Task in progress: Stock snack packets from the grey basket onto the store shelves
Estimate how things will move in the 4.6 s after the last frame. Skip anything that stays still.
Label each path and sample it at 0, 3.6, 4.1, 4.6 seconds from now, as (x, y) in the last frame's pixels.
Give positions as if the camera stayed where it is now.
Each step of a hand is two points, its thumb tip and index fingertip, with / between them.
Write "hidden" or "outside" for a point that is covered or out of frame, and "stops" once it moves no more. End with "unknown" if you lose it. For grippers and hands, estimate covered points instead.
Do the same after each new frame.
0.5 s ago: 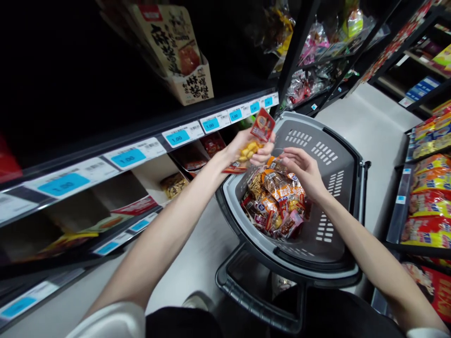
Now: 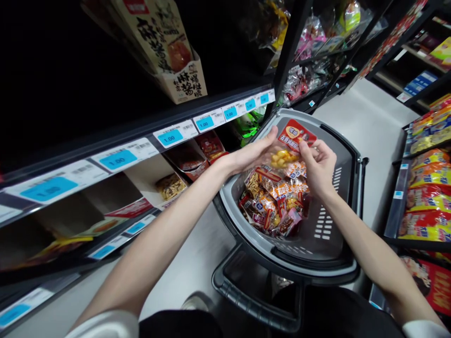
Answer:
red-topped clear packet of yellow snacks: (288, 148) hidden (285, 156) (279, 170)

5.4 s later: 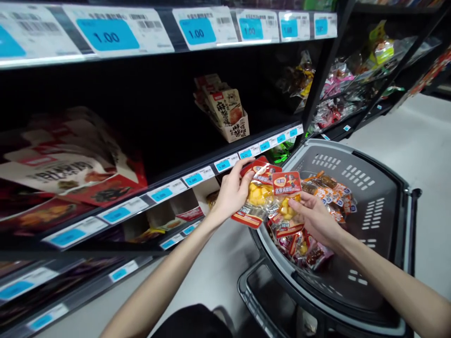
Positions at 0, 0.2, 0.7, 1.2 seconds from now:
red-topped clear packet of yellow snacks: (288, 201) (288, 215) (301, 202) (299, 199)
bunch of red-topped yellow snack packets: (256, 192) (269, 190) (287, 180) (282, 174)
left hand: (253, 171)/(254, 160) (260, 169)/(266, 159) (291, 182)/(285, 157) (295, 198)/(277, 145)
right hand: (288, 202)/(284, 197) (286, 212)/(285, 196) (296, 189)/(298, 189) (294, 198)/(291, 190)

